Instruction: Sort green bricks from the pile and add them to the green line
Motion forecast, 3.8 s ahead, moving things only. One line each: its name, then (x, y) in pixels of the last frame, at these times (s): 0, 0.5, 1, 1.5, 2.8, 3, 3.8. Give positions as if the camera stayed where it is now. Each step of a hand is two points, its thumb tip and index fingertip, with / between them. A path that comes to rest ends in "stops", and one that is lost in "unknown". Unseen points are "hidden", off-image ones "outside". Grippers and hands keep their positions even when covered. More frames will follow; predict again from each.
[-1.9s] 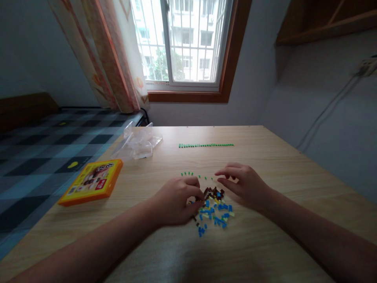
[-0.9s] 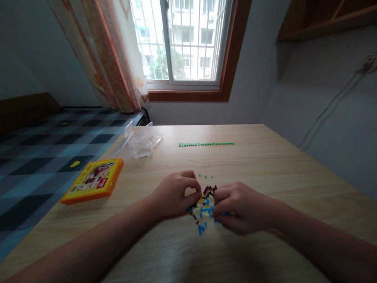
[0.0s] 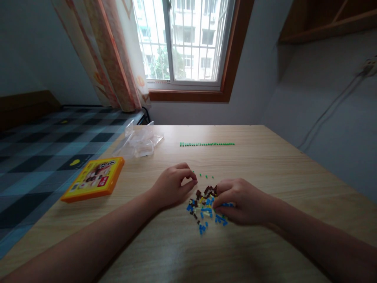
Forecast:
small green brick: (207, 177) (207, 177) (207, 177) (207, 177) (201, 173) (199, 174) hidden
small green brick: (213, 177) (213, 177) (213, 177) (212, 177) hidden hidden (201, 174)
small green brick: hidden hidden (219, 176) hidden hidden (202, 174) (203, 174)
left hand: (194, 181)/(196, 184) (195, 179)/(194, 182) (192, 172)/(192, 177) (190, 170)/(191, 174) (188, 169)/(189, 173) stops
right hand: (219, 209)/(215, 214) (218, 208)/(218, 213) (222, 176)/(222, 179) (215, 177)/(215, 180) (202, 174)/(202, 174) (204, 174)/(202, 174) (224, 212)/(224, 221)

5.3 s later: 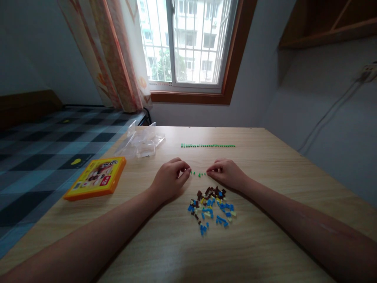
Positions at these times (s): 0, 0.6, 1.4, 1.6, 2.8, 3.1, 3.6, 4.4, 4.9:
small green brick: hidden hidden (201, 208) (202, 204) (216, 174) (213, 172) stops
left hand: (189, 170)/(189, 174) (188, 170)/(189, 174) (189, 170)/(190, 174) (189, 170)/(189, 174) (186, 167)/(187, 172) (191, 172)/(191, 175) (200, 192)/(195, 187) (165, 152)/(171, 154) (165, 152)/(171, 154)
right hand: (208, 173)/(207, 174) (210, 207)/(205, 211) (204, 210)/(205, 213) (206, 204)/(205, 207) (219, 175)/(218, 177) (216, 172)/(212, 167) (213, 182)/(207, 164) (192, 174)/(187, 172) (188, 167)/(187, 169)

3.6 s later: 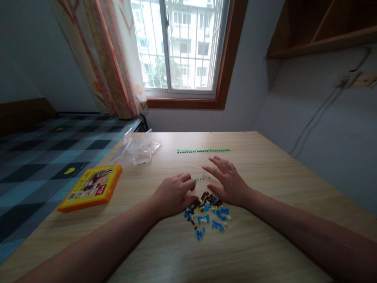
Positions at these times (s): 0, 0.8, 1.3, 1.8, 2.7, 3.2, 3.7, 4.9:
small green brick: hidden (179, 179) (181, 175) (203, 164) (229, 150) (229, 150) hidden (228, 150)
left hand: (196, 198)/(191, 193) (161, 159)/(167, 161) (161, 159)/(167, 161) (165, 160)/(168, 162) (165, 160)/(169, 164) (167, 161)/(170, 164) (180, 178)/(182, 177) (174, 169)/(174, 168)
right hand: (209, 187)/(203, 170) (188, 180)/(183, 178) (184, 173)/(183, 175) (235, 159)/(234, 160) (231, 150)/(230, 150) (231, 149)/(230, 149) (213, 147)/(212, 148) (190, 172)/(187, 173)

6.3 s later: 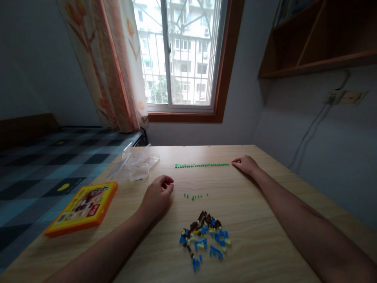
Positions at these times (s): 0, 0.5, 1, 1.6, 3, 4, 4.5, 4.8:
small green brick: (185, 195) (185, 195) (185, 195) (185, 195) (184, 195) (233, 164) stops
right hand: (233, 164)/(232, 164) (233, 164)/(232, 163) (231, 163)/(230, 163) (231, 164)/(230, 164) (184, 197)/(184, 194) (234, 164)/(234, 164) stops

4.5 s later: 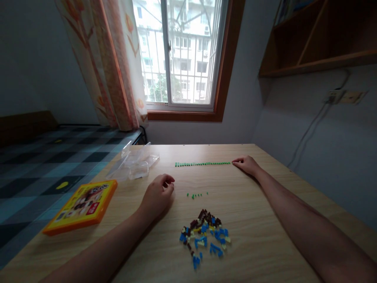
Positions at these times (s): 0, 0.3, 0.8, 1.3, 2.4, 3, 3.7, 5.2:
small green brick: (188, 196) (188, 196) (188, 196) (188, 196) (205, 163) (233, 162) stops
right hand: (234, 163)/(233, 163) (232, 163)/(232, 162) (232, 163)/(231, 162) (232, 159)/(231, 158) (206, 164)/(205, 165) (235, 163)/(233, 162) (234, 163)/(233, 162) (194, 201)/(192, 199)

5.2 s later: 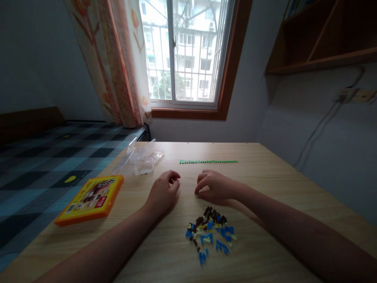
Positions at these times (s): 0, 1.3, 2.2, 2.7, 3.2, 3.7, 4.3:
small green brick: (196, 195) (240, 159) (238, 160) stops
small green brick: (198, 192) (198, 192) (198, 192) (198, 192) (198, 192) (197, 191) (220, 157)
right hand: (199, 197)/(196, 196) (242, 161)/(241, 160) (239, 161)/(238, 161) (239, 160)/(238, 160) (230, 155)/(229, 154) (199, 193)/(197, 190) (221, 158)/(220, 159)

